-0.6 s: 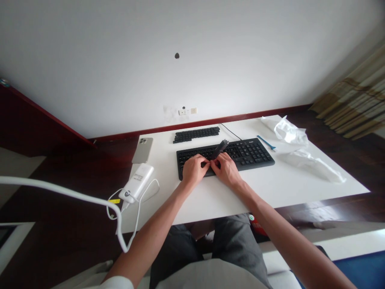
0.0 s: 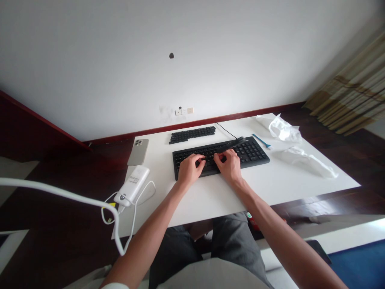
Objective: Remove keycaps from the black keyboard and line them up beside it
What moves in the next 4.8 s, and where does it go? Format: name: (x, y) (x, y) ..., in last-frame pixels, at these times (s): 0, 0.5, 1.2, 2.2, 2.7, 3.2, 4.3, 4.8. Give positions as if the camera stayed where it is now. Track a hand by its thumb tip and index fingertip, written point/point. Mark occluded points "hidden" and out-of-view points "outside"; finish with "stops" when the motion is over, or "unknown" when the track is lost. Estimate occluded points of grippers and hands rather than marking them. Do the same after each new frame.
black keycap: (201, 161) (204, 165) (191, 142) (188, 139) stops
left hand: (203, 161)/(205, 158) (205, 167)/(210, 163) (192, 143)/(194, 140) (189, 139)/(190, 141) (188, 139)/(190, 139) (188, 140)/(189, 139) (207, 157)/(208, 158) (203, 154)/(204, 154)
right hand: (216, 154)/(219, 161) (218, 154)/(221, 160) (219, 153)/(222, 160) (218, 154)/(221, 160) (218, 154)/(222, 161) (218, 153)/(222, 160) (214, 157)/(214, 150) (221, 150)/(218, 149)

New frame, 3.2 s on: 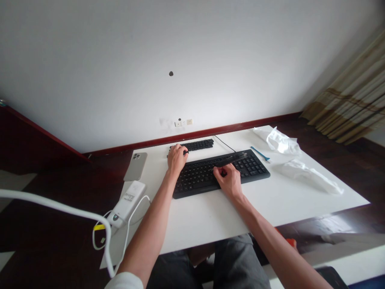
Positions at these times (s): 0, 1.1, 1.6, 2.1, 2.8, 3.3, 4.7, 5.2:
black keycap puller: (232, 159) (227, 163) (228, 163) (227, 162) (223, 162) (218, 166) (221, 173) (219, 174)
left hand: (186, 153)/(187, 153) (205, 172)/(206, 174) (200, 169)/(201, 170) (199, 177)/(205, 178) (201, 181)/(206, 180) (198, 177)/(205, 176) (207, 180)/(205, 180) (206, 180)/(204, 181)
right hand: (216, 169)/(220, 176) (212, 173)/(212, 165) (218, 166)/(216, 164) (217, 165)/(217, 166) (215, 167)/(215, 169) (211, 171)/(208, 173) (212, 180)/(207, 176) (210, 179)/(207, 175)

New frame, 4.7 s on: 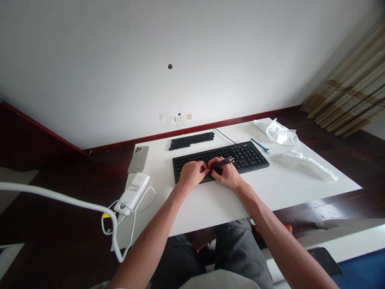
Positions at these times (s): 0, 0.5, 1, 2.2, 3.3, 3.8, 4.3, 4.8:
black keycap puller: (223, 163) (221, 164) (218, 163) (216, 156) (227, 156) (229, 143) (226, 136) (224, 138)
right hand: (214, 170)/(209, 166) (212, 169)/(209, 165) (210, 168)/(206, 163) (213, 157)/(210, 158) (225, 156)/(220, 156) (228, 141)/(223, 142) (225, 131)/(221, 135) (223, 133)/(219, 138)

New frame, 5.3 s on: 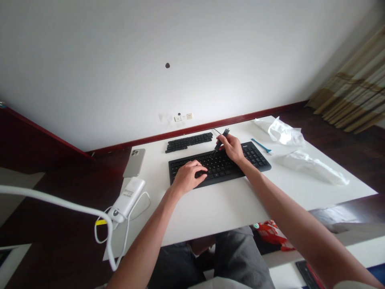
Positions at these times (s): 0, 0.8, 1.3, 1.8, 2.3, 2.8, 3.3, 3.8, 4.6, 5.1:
black keycap: (204, 172) (189, 157) (193, 149) (193, 149) (193, 149) (190, 147) (188, 147) (189, 147) (189, 147) hidden
left hand: (205, 174)/(208, 171) (190, 158)/(191, 155) (196, 150)/(191, 150) (196, 151)/(194, 151) (194, 150)/(193, 149) (191, 148)/(191, 149) (189, 148)/(190, 147) (191, 149)/(189, 150) (191, 149)/(190, 149) (196, 149)/(196, 152)

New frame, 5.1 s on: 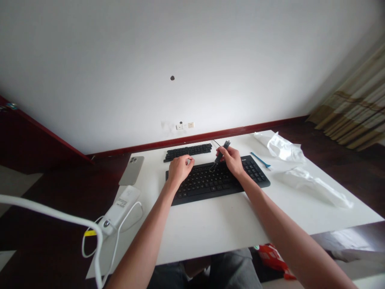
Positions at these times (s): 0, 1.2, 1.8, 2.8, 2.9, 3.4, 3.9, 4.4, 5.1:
black keycap puller: (221, 153) (213, 160) (212, 160) (211, 163) (208, 165) (212, 170) (217, 186) (216, 180) (224, 176)
left hand: (194, 160)/(194, 163) (202, 189)/(206, 187) (202, 190)/(206, 186) (203, 187)/(204, 186) (203, 186)/(204, 186) (205, 184)/(204, 186) stops
right hand: (220, 147)/(217, 152) (208, 159)/(208, 162) (208, 158)/(209, 163) (205, 170)/(205, 172) (204, 178)/(203, 177) (209, 184)/(208, 184) (210, 186)/(208, 185) (210, 187)/(207, 181) (208, 177)/(210, 179)

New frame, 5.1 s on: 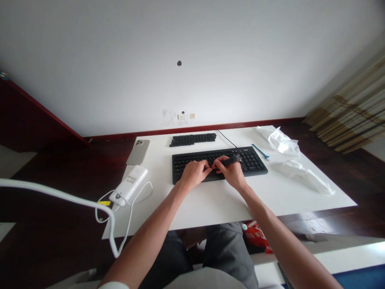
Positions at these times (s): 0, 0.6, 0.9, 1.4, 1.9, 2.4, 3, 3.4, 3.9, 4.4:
black keycap puller: (229, 161) (214, 151) (216, 151) (218, 154) (220, 158) (225, 158) (237, 155) stops
left hand: (211, 169)/(209, 170) (209, 166)/(208, 166) (210, 167)/(208, 167) (211, 168)/(208, 170) (216, 178)/(208, 169) (214, 170)/(212, 169) (213, 172)/(211, 168) (209, 167)/(211, 166) (209, 170)/(214, 168) (210, 170)/(213, 169)
right hand: (215, 161)/(215, 163) (212, 165)/(209, 159) (214, 164)/(213, 164) (215, 166)/(213, 165) (213, 165)/(212, 163) (216, 165)/(216, 163) (223, 158)/(224, 157) stops

